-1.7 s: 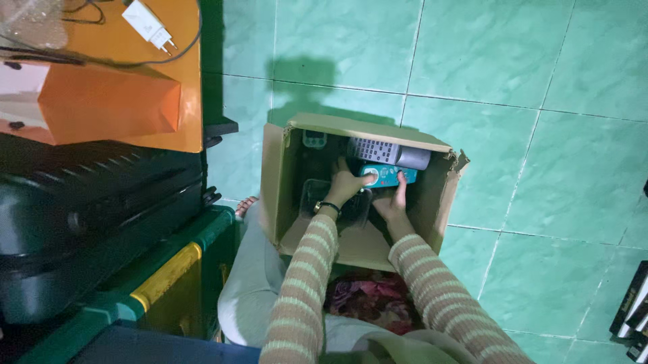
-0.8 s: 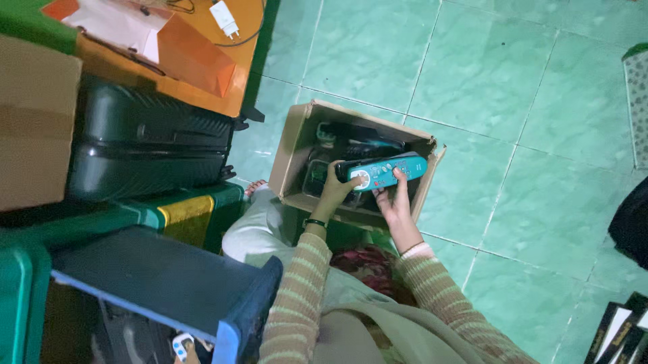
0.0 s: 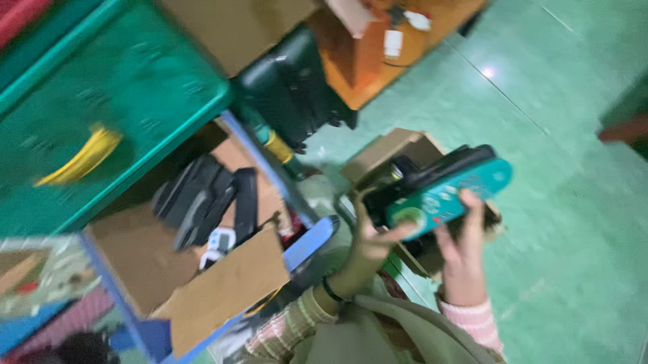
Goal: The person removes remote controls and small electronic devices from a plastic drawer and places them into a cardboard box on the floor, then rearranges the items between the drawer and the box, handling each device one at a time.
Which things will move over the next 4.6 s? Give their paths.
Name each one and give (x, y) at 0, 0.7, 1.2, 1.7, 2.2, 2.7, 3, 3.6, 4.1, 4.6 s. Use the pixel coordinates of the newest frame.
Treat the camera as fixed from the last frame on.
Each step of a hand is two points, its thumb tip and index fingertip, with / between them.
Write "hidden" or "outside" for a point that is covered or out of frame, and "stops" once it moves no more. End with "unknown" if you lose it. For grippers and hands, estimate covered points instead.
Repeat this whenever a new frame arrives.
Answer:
stack of remotes with a long teal one on top: (441, 194) (180, 188) (212, 172) (218, 171) (202, 168) (198, 168) (193, 173) stops
left hand: (413, 227)/(387, 187) (230, 219)/(193, 197) (217, 185)/(213, 177) (235, 179)/(208, 171) (212, 173)/(198, 162) (249, 204)/(213, 167) (254, 216)/(221, 173) (301, 215)/(288, 160) (371, 213)/(392, 168) (375, 201)/(390, 194)
right hand: (463, 192)/(455, 175) (255, 149)/(246, 140) (247, 147)/(250, 148) (249, 149)/(252, 154) (247, 149)/(248, 154) (269, 196)/(246, 167) (265, 207)/(242, 181) (402, 212)/(388, 181) (441, 237)/(426, 216) (450, 229)/(441, 223)

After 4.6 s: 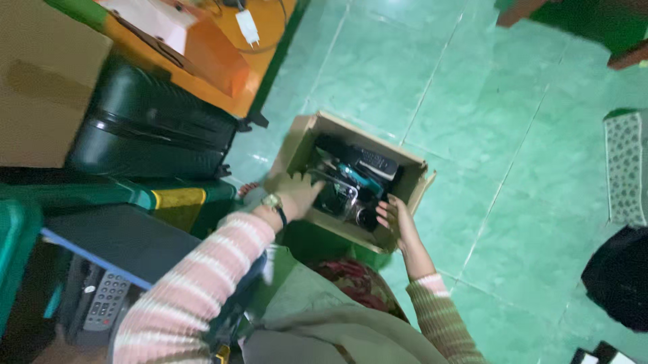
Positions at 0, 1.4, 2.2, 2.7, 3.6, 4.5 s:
bunch of teal and black remotes: (362, 178) (362, 178) (352, 182) (356, 181) (352, 181) (376, 176)
left hand: (311, 198)/(323, 182) (334, 171)/(330, 169) (337, 174)/(341, 184) (338, 175)/(334, 194) (337, 178)/(335, 182) (339, 174)/(336, 168)
right hand: (392, 191)/(384, 186) (354, 188)/(349, 185) (363, 188)/(364, 160) (357, 195)/(364, 165) (353, 198)/(352, 157) (361, 200)/(393, 169)

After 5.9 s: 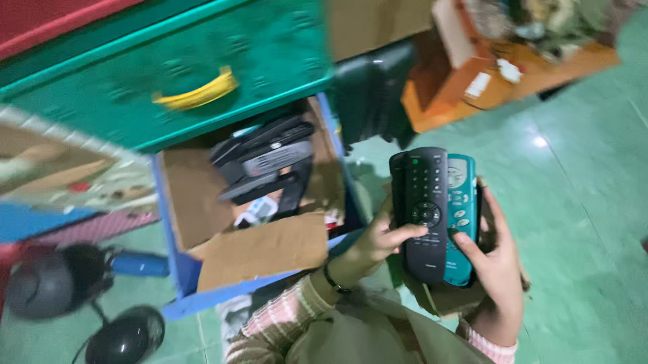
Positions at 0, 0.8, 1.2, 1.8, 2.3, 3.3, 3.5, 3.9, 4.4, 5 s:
black remote control: (425, 214) (237, 179) (259, 175) (259, 178) (230, 176) stops
bunch of teal and black remotes: (461, 220) (257, 165) (280, 165) (280, 196) (268, 200) stops
left hand: (423, 231)/(424, 198) (263, 180)/(263, 163) (279, 176)/(281, 167) (268, 171)/(245, 159) (278, 174)/(236, 146) (327, 207)/(311, 149) (373, 216)/(376, 154) (437, 243)/(464, 191) (446, 199)/(464, 156) (387, 247)/(415, 228)
right hand: (456, 236)/(484, 192) (290, 170)/(288, 140) (301, 173)/(305, 144) (305, 186)/(292, 144) (321, 191)/(310, 150) (400, 205)/(399, 178) (450, 219)/(450, 203) (454, 253)/(448, 244) (467, 291)/(456, 284) (452, 270)/(437, 263)

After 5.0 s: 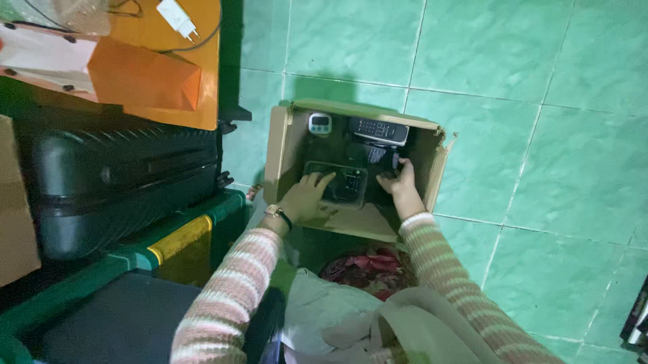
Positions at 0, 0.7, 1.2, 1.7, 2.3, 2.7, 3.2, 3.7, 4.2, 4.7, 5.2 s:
stack of black remotes with a teal one between: (379, 156) (368, 154) (373, 153) (377, 157) (381, 164) (333, 211) (168, 344) outside (133, 345) outside (128, 362)
left hand: (335, 216)/(332, 171) (344, 225)/(335, 177) (335, 230)/(327, 184) (329, 225)/(322, 179) (360, 181)/(347, 134) (309, 215)/(304, 171) (178, 344)/(168, 296) outside/(158, 353) (130, 359)/(143, 331) outside/(150, 336) (207, 306)/(158, 311)
right hand: (399, 149)/(387, 152) (378, 133)/(363, 138) (380, 132)/(369, 132) (383, 137)/(373, 141) (392, 147)/(386, 147) (417, 178)/(384, 132) (242, 247)/(213, 185) (156, 314)/(159, 293) (134, 277)/(144, 236) (161, 305)/(120, 295) (196, 282)/(137, 308)

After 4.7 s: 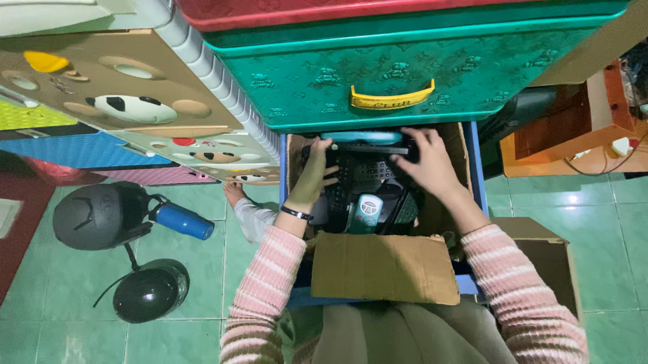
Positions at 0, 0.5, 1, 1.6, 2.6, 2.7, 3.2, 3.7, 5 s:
stack of black remotes with a teal one between: (364, 144) (363, 145) (369, 141) (364, 162) stops
bunch of black and white remotes: (514, 299) (514, 299) (514, 299) (514, 299) (514, 299) (514, 299) (514, 299) (514, 299) (491, 288)
blue plastic drawer: (381, 210) (381, 210) (381, 210) (377, 200) (343, 130) stops
shallow cardboard box with a flap: (381, 212) (381, 212) (381, 212) (375, 208) (372, 247) stops
left hand: (326, 144)/(320, 137) (358, 185)/(358, 147) (368, 192)/(368, 147) (324, 279)/(339, 243) (274, 350)/(320, 307) (309, 350)/(365, 307) (510, 315)/(557, 291) (486, 292)/(499, 266) (485, 271)/(475, 250)
right hand: (395, 160)/(405, 129) (390, 177)/(381, 138) (387, 184)/(380, 141) (453, 281)/(424, 244) outside/(476, 329) outside/(545, 335) outside (519, 320)/(501, 309) (514, 315)/(491, 309)

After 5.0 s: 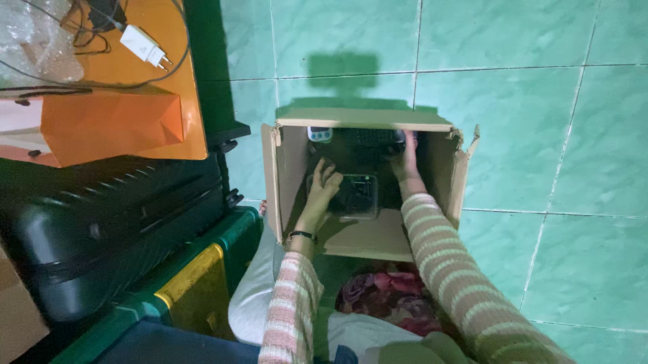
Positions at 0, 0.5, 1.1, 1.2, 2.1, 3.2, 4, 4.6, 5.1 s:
bunch of black and white remotes: (373, 140) (379, 140) (377, 133) (377, 132) (386, 159) (328, 214) outside outside outside
left hand: (342, 169)/(324, 152) (338, 168)/(320, 154) (340, 166)/(321, 153) (340, 166)/(321, 152) (347, 152)/(320, 138) (302, 224)/(302, 182) outside outside outside
right hand: (408, 116)/(407, 116) (399, 115)/(418, 115) (394, 109)/(412, 110) (391, 111)/(416, 107) (415, 143)/(434, 137) (406, 193)/(400, 172) outside outside/(195, 337) outside/(190, 362)

